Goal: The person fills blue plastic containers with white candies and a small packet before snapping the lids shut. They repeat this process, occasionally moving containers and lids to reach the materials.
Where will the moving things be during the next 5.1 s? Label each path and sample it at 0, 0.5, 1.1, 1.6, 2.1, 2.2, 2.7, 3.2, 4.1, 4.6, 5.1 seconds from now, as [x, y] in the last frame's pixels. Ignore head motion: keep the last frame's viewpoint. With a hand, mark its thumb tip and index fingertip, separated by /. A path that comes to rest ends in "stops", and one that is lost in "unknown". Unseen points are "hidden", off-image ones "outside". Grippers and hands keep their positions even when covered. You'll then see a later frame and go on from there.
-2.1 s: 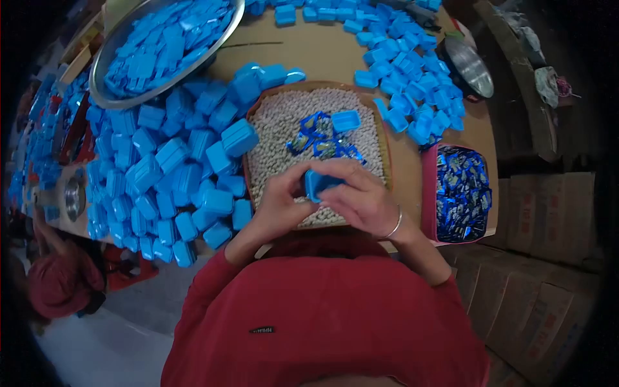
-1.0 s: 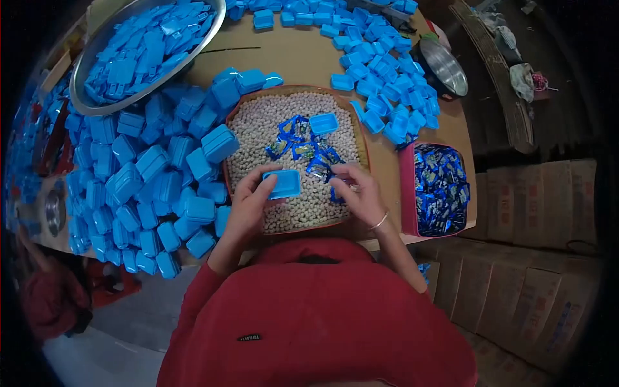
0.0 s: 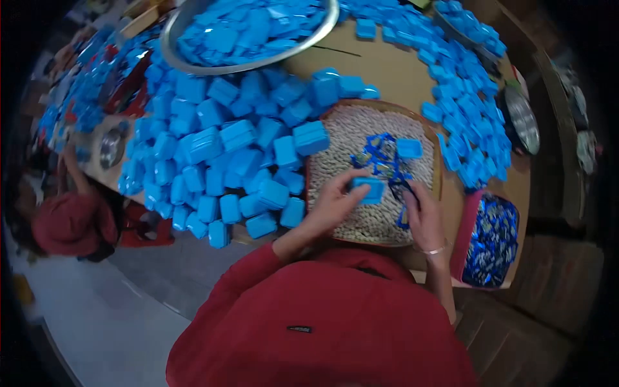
blue plastic container: [368, 191] [374, 191] [368, 185] [361, 196] [366, 188] [370, 186] [374, 187] [379, 204] [377, 201] stops
flat blue lid with tabs: hidden hidden hidden hidden hidden hidden [396, 177] [382, 198] [376, 198] [378, 201] [379, 204]
small blue foil packet: [399, 187] [378, 192] [368, 187] [361, 197] [366, 189] [370, 187] [374, 189] hidden hidden hidden hidden
left hand: [367, 188]/[369, 175] [370, 190]/[375, 176] [361, 176]/[368, 171] [370, 198]/[367, 182] [370, 202]/[368, 179] [371, 206]/[371, 174] [374, 208]/[373, 172] [378, 216]/[382, 186] [378, 214]/[380, 185] [372, 209]/[378, 183] [375, 208]/[382, 188]
right hand: [405, 197]/[404, 184] [391, 196]/[389, 187] [397, 174]/[397, 166] [399, 143]/[400, 137] [277, 47]/[286, 42] [287, 33]/[290, 32] [403, 194]/[406, 184] [399, 216]/[401, 201] [394, 217]/[395, 203] [390, 205]/[391, 185] [388, 206]/[389, 188]

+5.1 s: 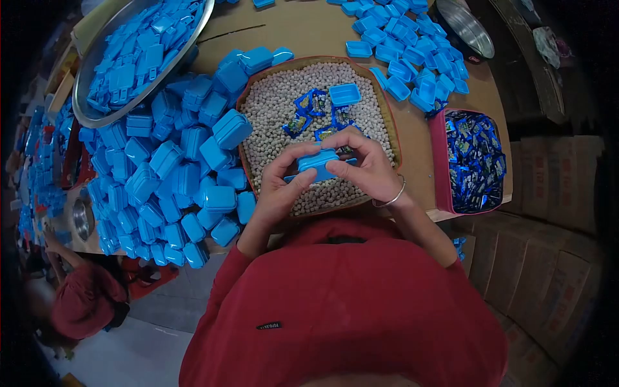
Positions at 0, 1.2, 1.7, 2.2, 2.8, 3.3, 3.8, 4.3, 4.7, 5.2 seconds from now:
blue plastic container: [317, 163] [319, 158] [331, 154] [320, 175] [335, 204] [332, 171] [313, 160] [314, 183] [320, 190] [328, 195]
flat blue lid with tabs: [318, 168] [317, 162] [332, 159] hidden hidden hidden hidden hidden hidden hidden
left hand: [315, 174]/[315, 150] [326, 164]/[314, 142] [338, 169]/[321, 136] [339, 185]/[327, 153] [351, 205]/[350, 173] [344, 186]/[339, 118] [321, 170]/[310, 136] [327, 188]/[321, 151] [332, 196]/[333, 160] [336, 193]/[347, 165]
right hand: [329, 167]/[325, 147] [322, 178]/[333, 152] [331, 175]/[349, 143] [348, 187]/[345, 174] [352, 196]/[361, 195] [337, 186]/[336, 156] [338, 179]/[336, 165] [338, 185]/[335, 175] [344, 192]/[347, 187] [344, 187]/[362, 187]

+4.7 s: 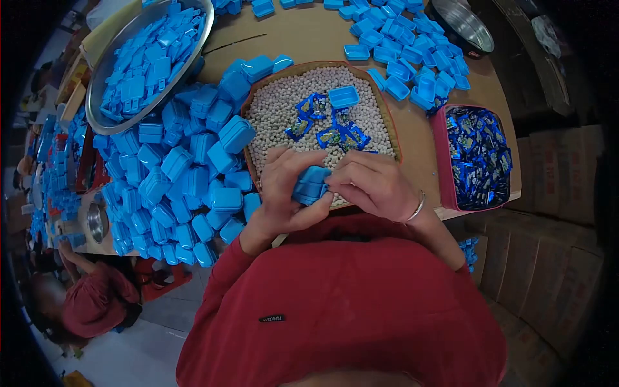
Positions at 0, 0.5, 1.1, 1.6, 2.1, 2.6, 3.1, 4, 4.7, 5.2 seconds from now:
blue plastic container: [311, 185] [319, 191] [324, 151] [322, 150] [299, 135] [302, 138] [299, 112] [265, 39] stops
blue plastic container: hidden hidden hidden hidden hidden hidden hidden [275, 160] [310, 173] [304, 165]
handful of white candies: hidden hidden hidden hidden hidden hidden hidden hidden [328, 170] [304, 168]
blue plastic box: [263, 8] [263, 8] [263, 8] [263, 8] [263, 8] [284, 4] hidden hidden hidden hidden
left hand: [326, 192]/[322, 156] [330, 189]/[336, 161] [336, 158]/[331, 130] [337, 151]/[326, 135] [314, 130]/[301, 117] [315, 132]/[303, 117] [317, 105]/[304, 92] [265, 152]/[263, 138] [302, 165]/[313, 157] [285, 149]/[305, 150]
right hand: [337, 188]/[338, 182] [337, 183]/[354, 182] [361, 116]/[365, 112] [292, 61]/[281, 57] [283, 40]/[273, 31] [278, 18]/[278, 4] [382, 59]/[366, 32] [299, 168]/[294, 155] [332, 174]/[324, 165] [343, 176]/[338, 168]

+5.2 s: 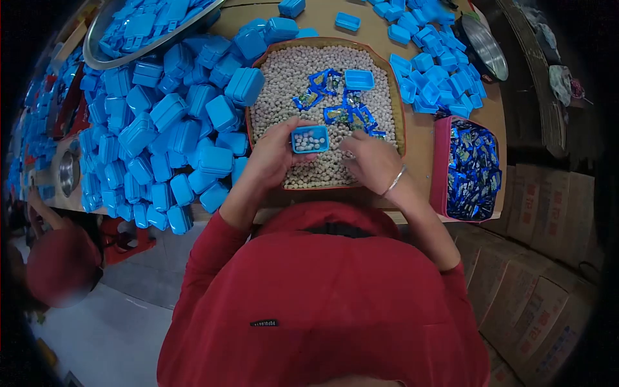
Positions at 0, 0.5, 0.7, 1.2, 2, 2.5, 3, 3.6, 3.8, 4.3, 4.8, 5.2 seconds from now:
blue plastic container: [310, 139] [319, 148] [318, 146] [313, 148] [316, 135] [317, 134] [321, 136] [315, 138] [314, 140] [318, 130] stops
empty blue plastic tub: [359, 80] [359, 80] [359, 80] [359, 80] [348, 118] [415, 81] hidden hidden hidden hidden hidden hidden
empty blue plastic tub: [347, 21] [347, 21] [347, 21] [347, 21] [347, 21] [347, 21] [344, 21] [329, 132] [329, 135] [327, 141] [323, 133] [322, 135]
handful of white candies: [309, 142] [319, 152] [317, 147] [314, 150] [315, 136] [317, 135] [320, 137] hidden hidden hidden hidden hidden
left hand: [294, 118]/[314, 124] [315, 135]/[323, 132] [309, 129]/[321, 131] [318, 144]/[321, 137] [320, 152]/[317, 122] [319, 152]/[319, 124] [324, 154]/[321, 122] [325, 152]/[323, 123] [322, 153]/[323, 122] [321, 150]/[318, 126] [323, 149]/[321, 120] [319, 152]/[321, 120]
right hand: [347, 159]/[344, 149] [343, 155]/[339, 146] [339, 147]/[333, 132] [366, 136]/[362, 129] [355, 135]/[355, 106] [413, 87]/[422, 69] [343, 26]/[347, 15] [340, 149]/[324, 115] [339, 152]/[322, 117] [337, 146]/[334, 114] [336, 130]/[342, 123] [334, 133]/[340, 127]

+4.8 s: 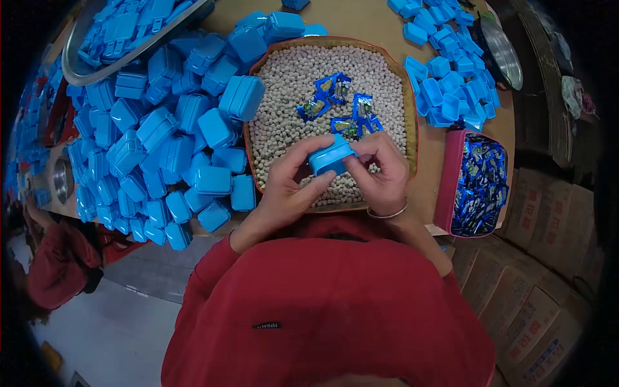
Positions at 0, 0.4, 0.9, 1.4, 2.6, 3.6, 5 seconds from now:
blue plastic container: [330, 156] [329, 159] [317, 158] [313, 153] [321, 155] [326, 151] [316, 158]
empty blue plastic tub: [332, 160] [330, 163] [318, 160] [314, 153] hidden hidden hidden
small blue foil packet: [339, 87] [339, 87] [339, 87] [344, 86] [334, 163] [319, 166] [308, 158]
left hand: [331, 178]/[330, 144] [327, 181]/[331, 147] [313, 167]/[316, 148] [312, 150]/[314, 135] [312, 150]/[325, 132] [311, 139]/[327, 132] [323, 167]/[322, 144]
right hand: [346, 156]/[353, 150] [344, 160]/[352, 156] [343, 132]/[343, 129] [358, 90]/[356, 79] [346, 145]/[341, 136] [338, 171]/[335, 162] outside

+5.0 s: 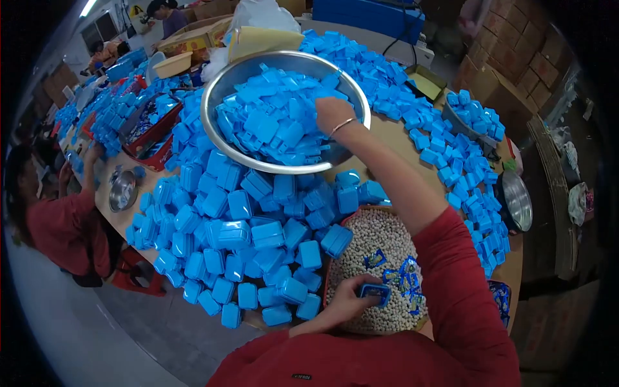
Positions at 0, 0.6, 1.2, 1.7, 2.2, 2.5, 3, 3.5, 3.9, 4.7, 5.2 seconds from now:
blue plastic container: [373, 294] [382, 289] [386, 299] [387, 301] [386, 300] [387, 297] [383, 293] [400, 305] [393, 311] [402, 325] [409, 325]
flat blue lid with tabs: hidden [404, 265] [390, 296] [385, 298] [383, 301] [387, 301] [384, 297] hidden hidden hidden hidden
left hand: [377, 301]/[379, 285] [374, 286]/[384, 276] [386, 310]/[390, 285] [382, 313]/[388, 287] [382, 304]/[386, 286] [384, 304]/[389, 286] [376, 296]/[381, 282] [402, 315]/[412, 284] [399, 314]/[402, 295] [408, 327]/[420, 311] [407, 331]/[437, 299]
right hand: [319, 111]/[320, 110] [408, 275]/[414, 263] [399, 310]/[400, 300] [397, 311]/[398, 300] [392, 311]/[395, 298] [397, 301]/[396, 286] [387, 305]/[394, 281] [395, 314]/[414, 298] [394, 322]/[412, 313] [411, 327]/[421, 325] [416, 330]/[418, 316]

